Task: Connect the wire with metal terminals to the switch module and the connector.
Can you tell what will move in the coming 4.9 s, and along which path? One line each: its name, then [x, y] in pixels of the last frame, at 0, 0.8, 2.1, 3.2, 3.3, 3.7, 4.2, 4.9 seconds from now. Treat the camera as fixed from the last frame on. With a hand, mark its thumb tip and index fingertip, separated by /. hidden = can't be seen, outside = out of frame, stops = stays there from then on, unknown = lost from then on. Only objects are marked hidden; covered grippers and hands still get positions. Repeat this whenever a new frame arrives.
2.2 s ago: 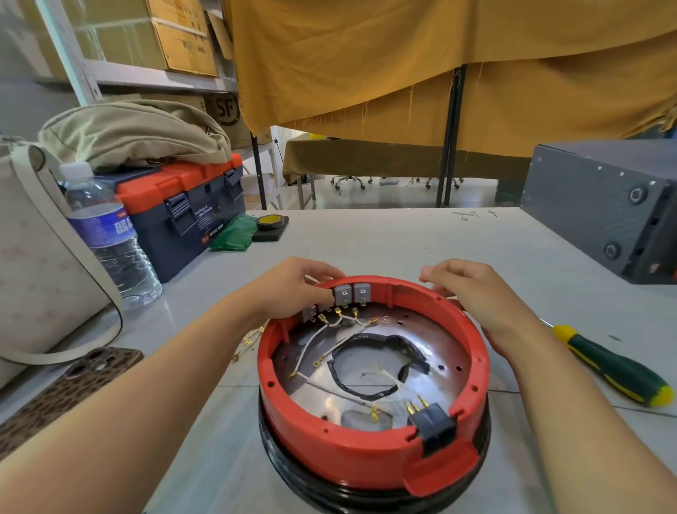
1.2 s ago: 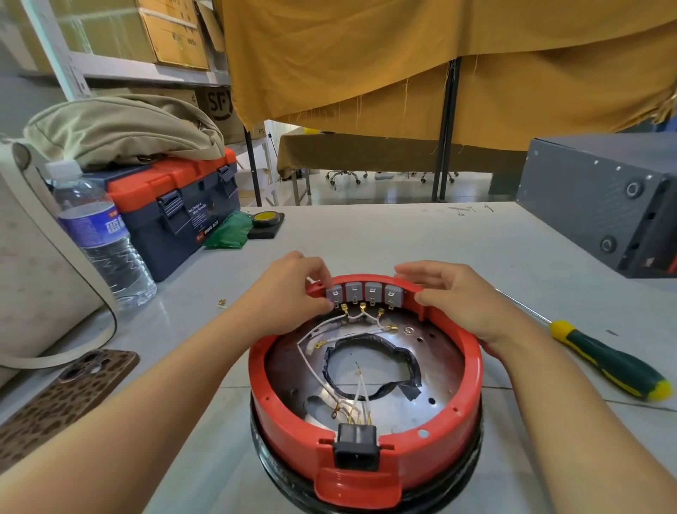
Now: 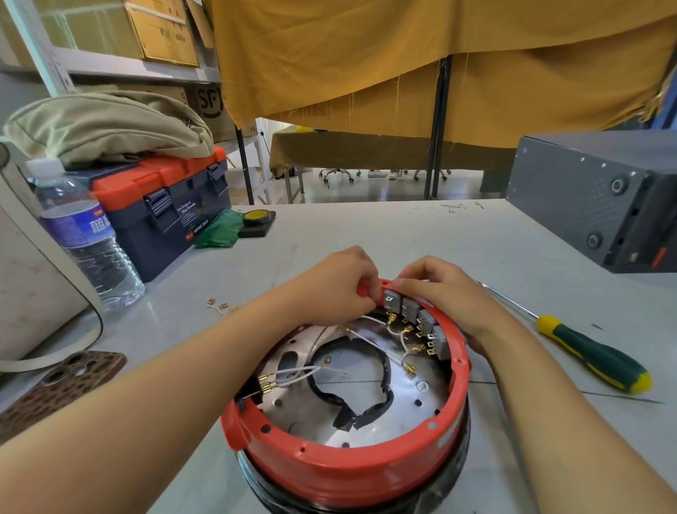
branched white wire with brass terminals: [370, 319] [376, 330] [380, 327] stops
left hand: [370, 299]/[379, 300] [381, 318]/[376, 325] [383, 314]/[379, 324] [382, 321]/[380, 325] [381, 324]/[381, 326] [381, 317]/[380, 321] [382, 314]/[380, 318] [386, 311]/[385, 312]
right hand: [390, 283]/[396, 283] [386, 296]/[374, 284] [386, 296]/[373, 285] [387, 296]/[373, 284] [386, 295]/[374, 284] [387, 296]/[373, 287] [388, 297]/[374, 291] [390, 303]/[376, 286]

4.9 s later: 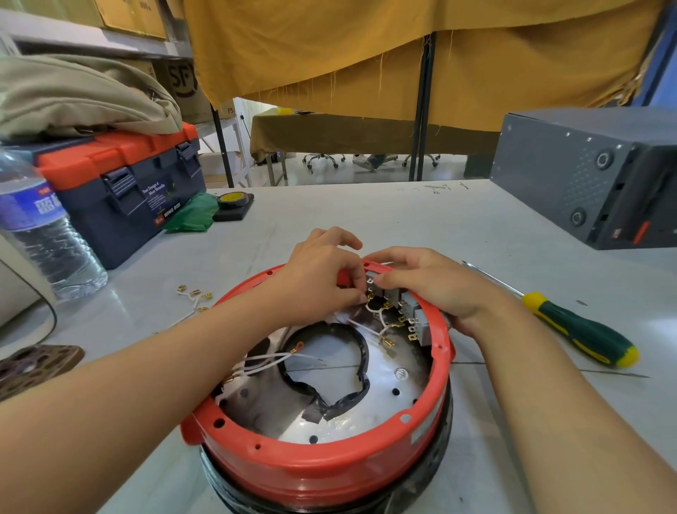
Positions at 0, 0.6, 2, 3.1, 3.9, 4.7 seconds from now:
round red and black cooker base: [323, 374] [323, 361] stops
left hand: [368, 292]/[366, 293] [384, 292]/[387, 295] [380, 299]/[374, 301] [374, 299]/[382, 300] [377, 293]/[380, 298] [379, 295]/[381, 298]

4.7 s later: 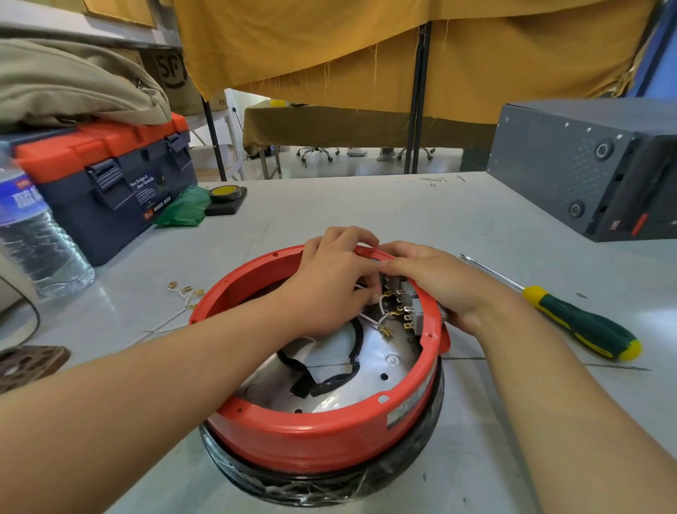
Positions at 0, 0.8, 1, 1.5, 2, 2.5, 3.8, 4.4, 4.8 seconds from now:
left hand: [377, 290]/[379, 292] [399, 315]/[395, 314] [397, 313]/[392, 314] [391, 309]/[388, 313] [388, 302]/[384, 304] [394, 306]/[384, 305] [387, 306]/[392, 308] [387, 305]/[391, 307] [388, 302]/[389, 302]

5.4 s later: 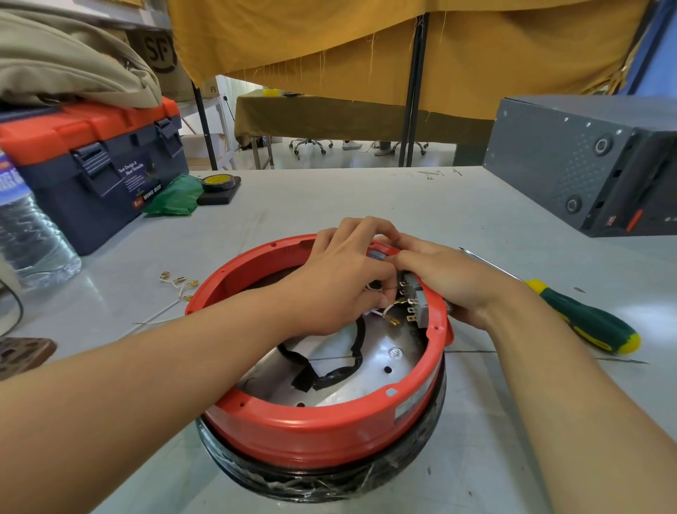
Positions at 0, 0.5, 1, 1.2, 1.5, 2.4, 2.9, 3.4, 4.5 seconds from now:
short white wire with brass terminals: [378, 314] [378, 314] [387, 324] [394, 320] [397, 322] [367, 335] [368, 335] [368, 331] [362, 327]
left hand: [392, 294]/[393, 293] [381, 287]/[395, 292] [398, 318]/[397, 318] [399, 315]/[395, 315] [397, 313]/[395, 318] [402, 317]/[400, 321] [399, 317]/[397, 320] [406, 317]/[400, 320] [395, 310]/[398, 313]
right hand: [382, 262]/[357, 241] [380, 261]/[359, 252] stops

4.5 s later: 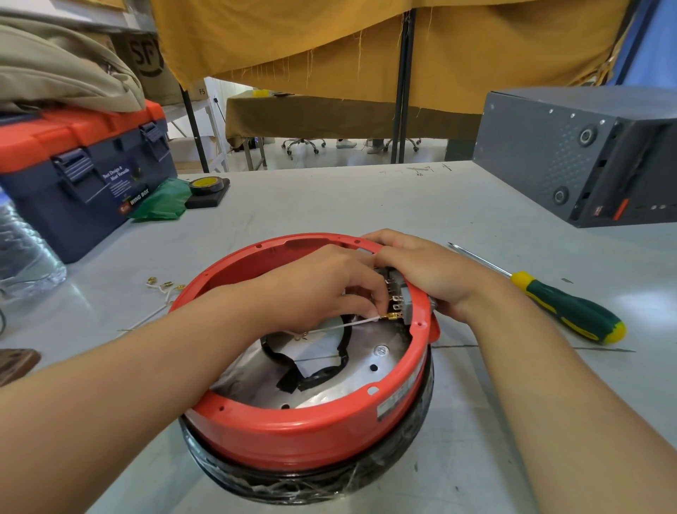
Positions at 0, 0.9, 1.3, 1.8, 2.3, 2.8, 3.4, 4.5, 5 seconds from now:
round red and black cooker base: [301, 349] [304, 348] [304, 348] [307, 352] [323, 344] [334, 341] [336, 342] [323, 344] [310, 344]
branched white wire with brass terminals: hidden hidden hidden [355, 285] [344, 273] [338, 270] [338, 270] [338, 270] [344, 279]
branched white wire with brass terminals: [165, 305] [165, 305] [165, 305] [165, 305] [165, 305] [165, 305] [163, 294] [169, 258] [314, 282]
left hand: [381, 307]/[384, 310] [381, 306]/[384, 307] [384, 305]/[387, 305] [366, 262]/[379, 263] [196, 255]/[213, 251] [178, 287]/[175, 274] [179, 277]/[185, 274] [177, 221]/[173, 198] [322, 245]/[333, 236]
right hand: [367, 257]/[346, 251] [368, 254]/[346, 249] [367, 252]/[346, 249] [369, 262]/[339, 249] [376, 257]/[353, 242] [377, 259]/[347, 242] [375, 258]/[347, 244] [375, 259]/[350, 248] [364, 241]/[353, 241]

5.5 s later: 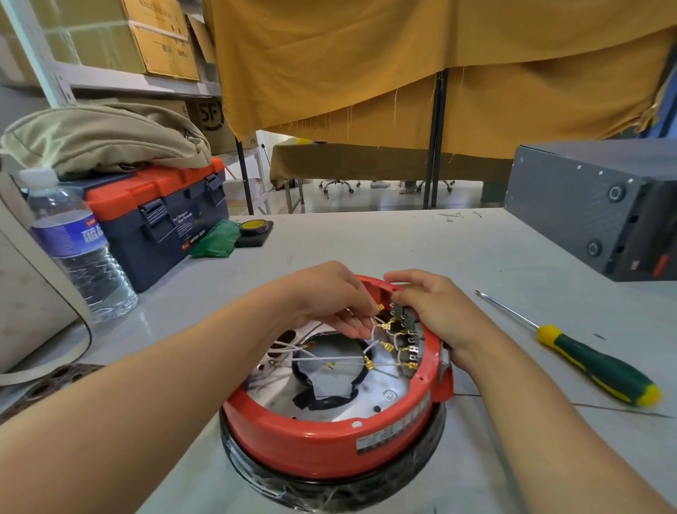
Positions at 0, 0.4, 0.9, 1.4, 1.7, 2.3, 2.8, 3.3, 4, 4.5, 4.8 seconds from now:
branched white wire with brass terminals: [367, 346] [373, 348] [379, 350] stops
left hand: [371, 313]/[373, 316] [375, 324]/[378, 325] [381, 322]/[385, 323] [387, 321]/[387, 327] [386, 320]/[388, 325] [387, 317]/[388, 322] [384, 310]/[386, 312] [399, 330]/[397, 333] [399, 326]/[393, 329] stops
right hand: [393, 297]/[378, 279] [394, 298]/[379, 285] [396, 296]/[378, 284] [393, 294]/[385, 287] stops

